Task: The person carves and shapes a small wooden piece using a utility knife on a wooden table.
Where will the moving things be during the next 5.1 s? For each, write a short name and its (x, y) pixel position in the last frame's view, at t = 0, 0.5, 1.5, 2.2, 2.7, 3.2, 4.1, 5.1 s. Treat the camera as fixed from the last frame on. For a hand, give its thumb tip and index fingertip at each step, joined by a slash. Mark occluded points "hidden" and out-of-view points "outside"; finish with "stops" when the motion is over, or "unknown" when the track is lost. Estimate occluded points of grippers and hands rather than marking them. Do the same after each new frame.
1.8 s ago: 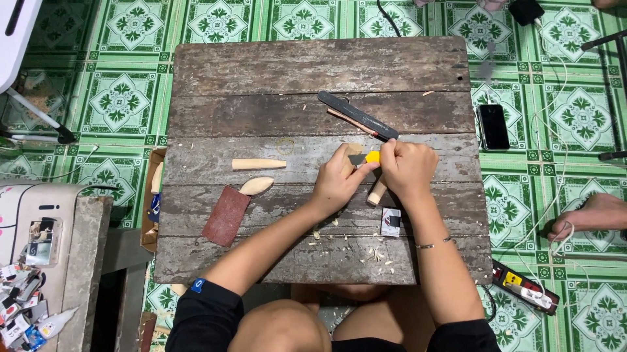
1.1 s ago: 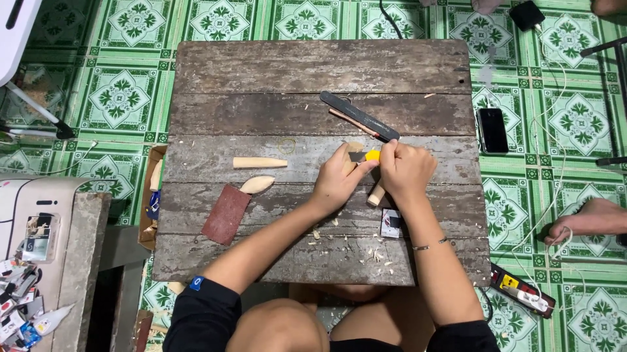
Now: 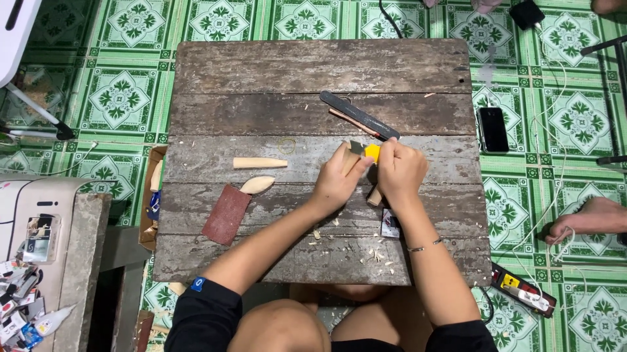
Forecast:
yellow utility knife: (372, 152) (371, 159) (371, 159) (367, 158) (370, 160) stops
left hand: (371, 160)/(362, 160) (378, 165)/(365, 161) (379, 164)/(364, 163) (370, 165)/(363, 148) (374, 165)/(363, 155) (373, 167)/(361, 151) (376, 171)/(363, 162) (372, 171)/(361, 162)

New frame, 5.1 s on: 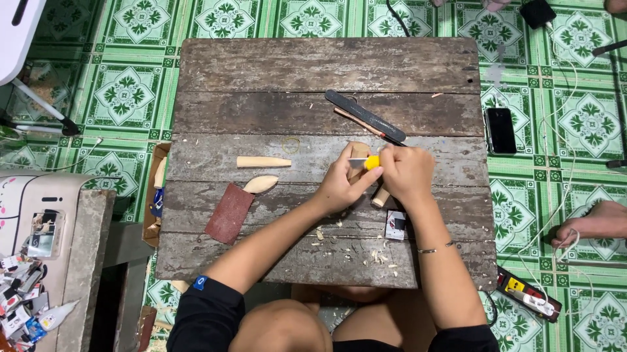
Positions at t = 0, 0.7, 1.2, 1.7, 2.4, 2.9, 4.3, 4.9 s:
yellow utility knife: (373, 162) (375, 154) (376, 159) (378, 151) (376, 158) (376, 162) (385, 153) (383, 154)
left hand: (379, 171)/(367, 161) (375, 160)/(367, 163) (381, 165)/(370, 160) (378, 160)/(364, 159) (383, 164)/(369, 159) (380, 168)/(370, 161) (382, 162)/(363, 155) (347, 152)/(360, 142)
right hand: (388, 148)/(391, 174) (391, 144)/(391, 171) (392, 143)/(400, 171) (398, 138)/(396, 167) (394, 143)/(397, 171) (391, 146)/(397, 173) (402, 140)/(400, 169) (402, 141)/(399, 170)

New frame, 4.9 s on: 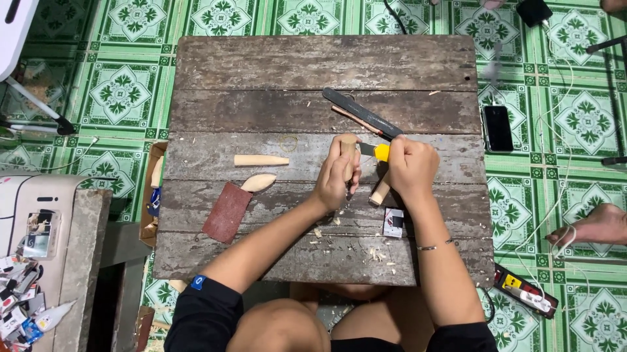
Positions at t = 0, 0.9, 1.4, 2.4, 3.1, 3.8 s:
yellow utility knife: (382, 153) (377, 156) (372, 161) (375, 157) (382, 148) (374, 157)
left hand: (345, 150)/(359, 140) (374, 171)/(370, 143) (374, 169)/(369, 156) (381, 164)/(370, 155) (379, 155)/(362, 165) (379, 165)/(367, 157)

